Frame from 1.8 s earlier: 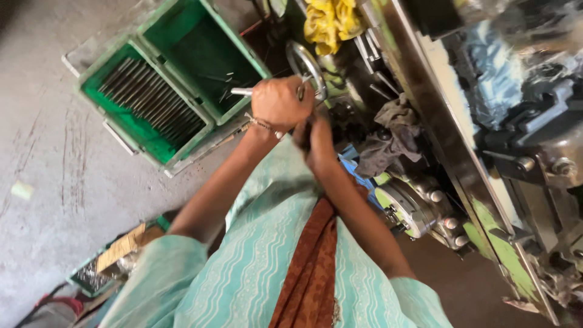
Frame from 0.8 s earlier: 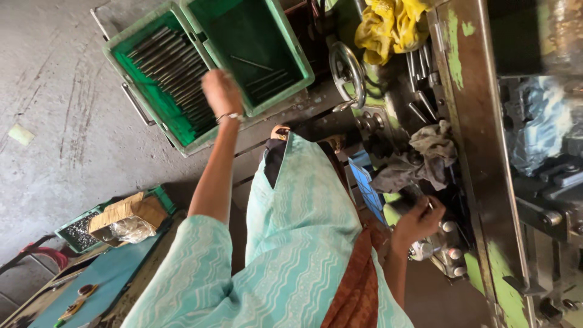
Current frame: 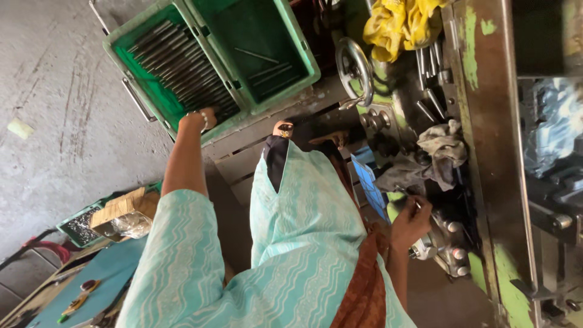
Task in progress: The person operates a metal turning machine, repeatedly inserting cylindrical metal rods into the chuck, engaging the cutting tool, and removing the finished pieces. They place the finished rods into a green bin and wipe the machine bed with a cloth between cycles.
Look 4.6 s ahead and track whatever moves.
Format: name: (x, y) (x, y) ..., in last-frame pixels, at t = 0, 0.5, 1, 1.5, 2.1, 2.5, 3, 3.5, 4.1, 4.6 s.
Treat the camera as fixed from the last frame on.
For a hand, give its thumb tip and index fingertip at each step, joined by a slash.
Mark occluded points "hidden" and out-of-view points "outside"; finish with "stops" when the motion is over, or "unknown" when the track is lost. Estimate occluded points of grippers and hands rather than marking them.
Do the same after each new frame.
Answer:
steel rod: hidden (339, 118) (390, 174) (426, 221) (411, 199) (418, 207) (479, 199) (498, 203) (476, 227) (538, 219)
metal driving dog clamp: (412, 200) (404, 162) (420, 179) (422, 204) (449, 191) (455, 201) (499, 216) (508, 214) (521, 228) (542, 227)
left hand: (220, 114)/(223, 114) (348, 119)/(352, 118) (418, 161)/(415, 167) (432, 224)/(443, 202) (447, 174)/(429, 191) (461, 187)/(434, 198) (499, 232)/(477, 218) (505, 231)/(481, 222) (529, 221)/(489, 214) (556, 238)/(516, 228)
right hand: (412, 199)/(414, 198) (409, 165)/(407, 165) (423, 188)/(429, 187) (422, 207)/(415, 205) (449, 220)/(458, 221) (444, 216)/(459, 220) (519, 249)/(516, 247) (518, 247)/(489, 244) (512, 248)/(536, 251) (534, 245)/(544, 251)

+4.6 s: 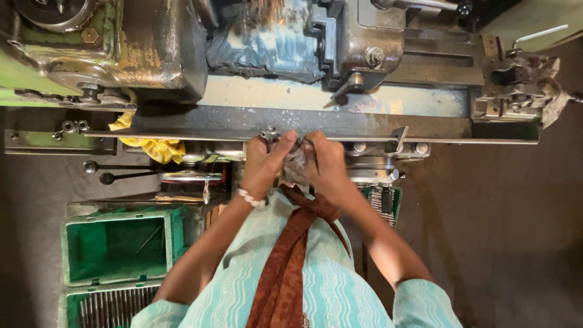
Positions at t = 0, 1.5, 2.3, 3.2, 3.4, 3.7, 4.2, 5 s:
steel rod: (270, 139) (306, 72) (275, 34) (273, 42) (267, 37) (272, 38) (288, 1) (273, 7)
metal driving dog clamp: (281, 137) (321, 67) (261, 3) (256, 4) (255, 5) (257, 5) (252, 8) (243, 12)
left hand: (290, 134)/(281, 154) (323, 63)/(319, 89) outside/(278, 0) outside/(275, 8) outside/(272, 5) outside/(272, 1) outside outside
right hand: (305, 143)/(306, 142) (345, 70)/(344, 84) (445, 13)/(463, 5) (445, 10)/(448, 4) (445, 11)/(449, 4) (444, 10)/(448, 4) (447, 6)/(453, 4) (445, 11)/(455, 9)

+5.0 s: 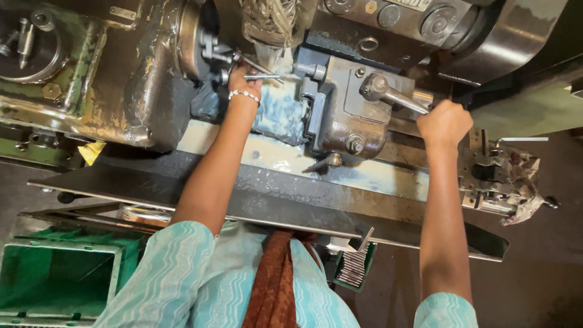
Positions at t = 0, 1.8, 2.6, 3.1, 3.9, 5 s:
steel rod: (257, 77) (254, 62) hidden hidden hidden hidden
steel rod: (257, 67) (197, 112) (115, 262) (92, 306) hidden hidden
metal driving dog clamp: (225, 77) (224, 55) hidden hidden hidden hidden
metal driving dog clamp: (234, 56) (200, 106) (142, 244) (163, 295) (209, 239) (240, 280)
left hand: (246, 48)/(237, 38) (218, 114)/(190, 99) (137, 243)/(133, 262) (139, 300)/(125, 314) (86, 282)/(71, 272) outside/(71, 323)
right hand: (428, 116)/(438, 115) (370, 242)/(372, 248) (173, 234)/(166, 238) (173, 277)/(174, 288) (198, 243)/(206, 236) (233, 281)/(236, 276)

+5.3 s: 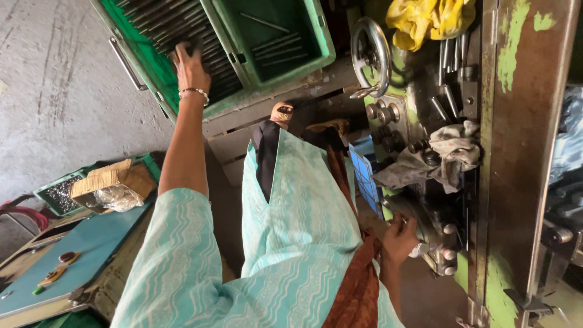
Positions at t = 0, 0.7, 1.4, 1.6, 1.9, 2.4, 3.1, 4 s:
steel rod: hidden hidden (391, 175) (389, 185) (387, 196) (452, 249) (464, 220) (492, 244)
metal driving dog clamp: (399, 217) (386, 217) (438, 185) (430, 190) (430, 209) (442, 239) (509, 232) (525, 256)
left hand: (200, 63)/(205, 31) (207, 44)/(208, 27) (424, 172)/(419, 172) (425, 172)/(410, 182) (433, 182)/(406, 197) (443, 267)/(469, 249) (510, 200)/(471, 209) (549, 238)/(510, 242)
right hand: (397, 212)/(400, 211) (391, 219)/(393, 217) (442, 197)/(443, 193) (428, 201)/(437, 202) (420, 217)/(441, 227) (447, 239)/(431, 232) (499, 261)/(524, 268) (509, 274)/(531, 277)

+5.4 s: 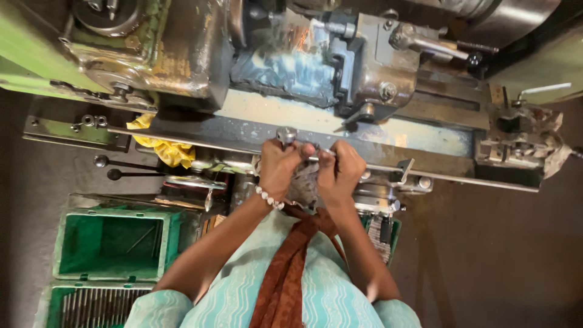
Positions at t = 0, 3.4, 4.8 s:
steel rod: (286, 142) (245, 119) (312, 42)
metal driving dog clamp: (299, 142) (251, 88) (292, 24)
tailstock lever with black knob: (437, 48) (437, 48) (442, 35)
left hand: (312, 146)/(299, 156) (250, 91)/(239, 116) (311, 5)/(308, 6)
right hand: (324, 145)/(334, 159) (237, 286)/(238, 262) (456, 50)/(470, 44)

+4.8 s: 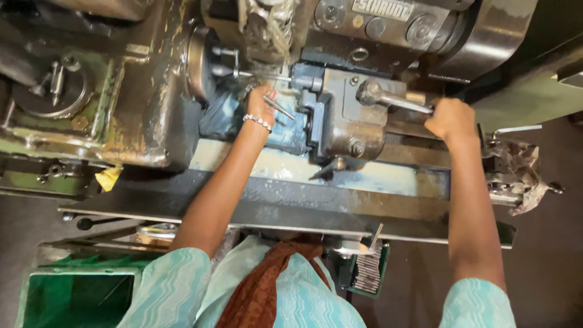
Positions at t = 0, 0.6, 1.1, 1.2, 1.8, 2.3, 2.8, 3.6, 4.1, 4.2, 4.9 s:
steel rod: (264, 77) (265, 91) (266, 94) (262, 94) (264, 90) (261, 95) (260, 93) (184, 146) (137, 274) (151, 269) (113, 315)
steel rod: (275, 106) (263, 100) (267, 85) (266, 85) (267, 77) (268, 79) (267, 77) (262, 82) (262, 82) (262, 82) hidden
metal driving dog clamp: (236, 67) (242, 81) (234, 81) (233, 83) (234, 81) (230, 84) (229, 83) (189, 137) (142, 266) (158, 262) (180, 303)
metal driving dog clamp: (252, 89) (237, 88) (240, 75) (240, 75) (240, 72) (238, 73) (237, 73) (235, 75) (235, 75) (235, 75) hidden
tailstock lever with black knob: (404, 103) (401, 101) (400, 101) (400, 101) (400, 100) (394, 112) (394, 111) (402, 107) (402, 107) (402, 107) hidden
left hand: (272, 71)/(269, 70) (254, 66)/(254, 61) (244, 67)/(247, 65) (245, 70)/(246, 67) (242, 63)/(246, 60) (244, 67)/(245, 60) (244, 67)/(242, 59) (198, 147)/(182, 135) (150, 265)/(144, 264) (163, 258)/(157, 264) (151, 318)/outside
right hand: (421, 112)/(435, 104) (424, 114)/(432, 113) (426, 111)/(435, 109) (426, 112)/(435, 110) (426, 111)/(435, 109) (411, 135)/(424, 139) (418, 129)/(428, 128) (359, 229)/(359, 227) (287, 231)/(282, 219) (239, 241)/(235, 234) (172, 298)/(177, 307)

